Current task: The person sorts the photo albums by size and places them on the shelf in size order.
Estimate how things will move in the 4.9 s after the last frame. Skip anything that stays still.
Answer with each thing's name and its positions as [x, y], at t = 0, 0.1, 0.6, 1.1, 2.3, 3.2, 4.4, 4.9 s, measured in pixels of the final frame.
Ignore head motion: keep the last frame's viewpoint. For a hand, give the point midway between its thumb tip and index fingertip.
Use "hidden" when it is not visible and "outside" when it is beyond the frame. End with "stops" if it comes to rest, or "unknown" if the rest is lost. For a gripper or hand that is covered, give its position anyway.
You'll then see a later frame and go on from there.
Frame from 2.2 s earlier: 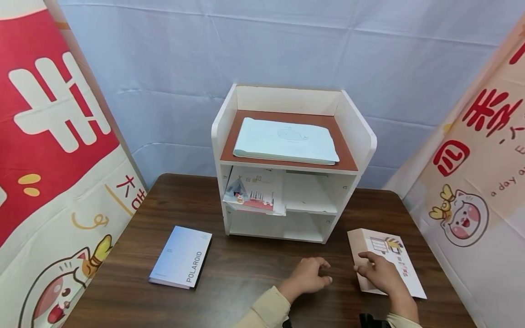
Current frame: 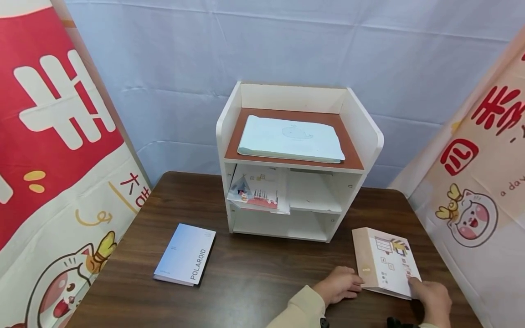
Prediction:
beige and white illustrated photo album: [388, 262] [388, 263] [388, 264] [390, 265] [390, 266] [385, 265] [379, 267] [369, 262]
left hand: [366, 277] [365, 277] [375, 281] [375, 283] [374, 284] [362, 282] [354, 291] [344, 289]

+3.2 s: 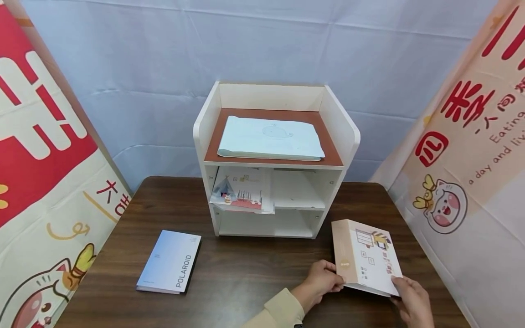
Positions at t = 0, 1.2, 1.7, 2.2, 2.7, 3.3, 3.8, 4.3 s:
beige and white illustrated photo album: [367, 257] [361, 260] [351, 256] [343, 257] [333, 254] [321, 247] [306, 238] [299, 227]
left hand: [347, 274] [339, 285] [329, 284] [319, 284] [309, 282] [295, 278] [281, 269] [275, 256]

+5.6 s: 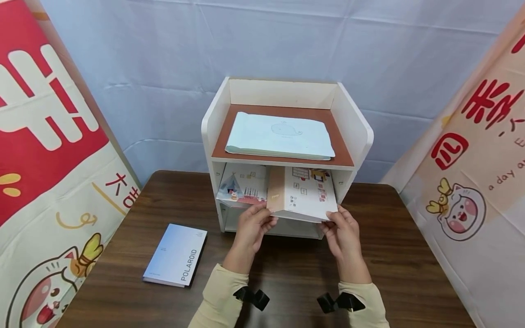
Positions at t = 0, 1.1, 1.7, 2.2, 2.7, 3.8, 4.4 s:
left hand: [277, 207] [279, 208] [279, 209] [279, 214] [277, 219] [267, 235] [257, 245]
right hand: [335, 207] [334, 207] [333, 209] [333, 214] [332, 221] [315, 243] [302, 253]

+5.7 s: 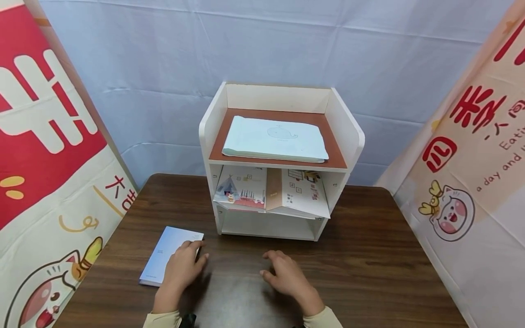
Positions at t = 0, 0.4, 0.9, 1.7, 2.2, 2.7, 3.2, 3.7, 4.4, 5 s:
left hand: [213, 248] [195, 249] [177, 251] [157, 256] [155, 255] [153, 256] [155, 259] [158, 261] [160, 264] [162, 260]
right hand: [268, 264] [261, 263] [249, 267] [229, 268] [214, 269] [201, 275] [193, 280] [194, 280] stops

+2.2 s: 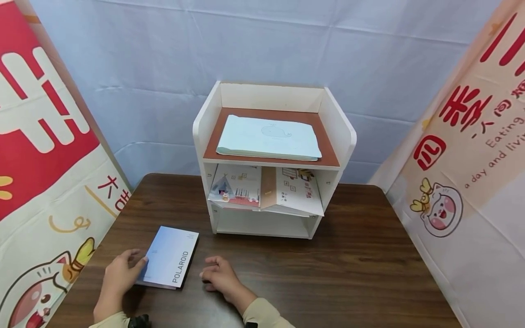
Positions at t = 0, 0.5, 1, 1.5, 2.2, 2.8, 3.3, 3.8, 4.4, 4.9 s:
blue Polaroid photo album: [167, 258] [168, 258] [168, 258] [169, 259] [171, 259] [173, 254] [173, 255] [175, 256] [186, 262] [195, 263]
left hand: [149, 255] [147, 256] [150, 259] [153, 261] [155, 264] [157, 260] [156, 262] [160, 264] [170, 274] [180, 275]
right hand: [209, 268] [196, 274] [188, 279] [189, 279] [187, 276] [188, 275] [189, 274] [193, 278] [204, 286] [214, 288]

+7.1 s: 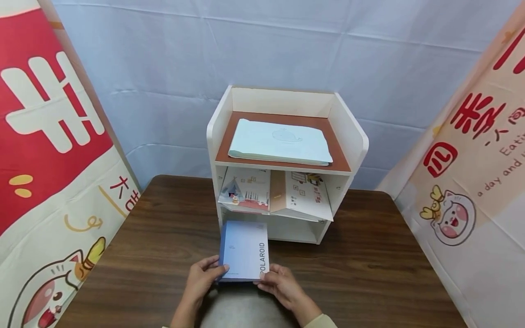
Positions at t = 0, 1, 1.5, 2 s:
blue Polaroid photo album: [244, 251] [247, 233] [246, 228] [246, 227]
left hand: [230, 261] [234, 244] [233, 236] [234, 234]
right hand: [265, 273] [267, 250] [266, 242] [267, 240]

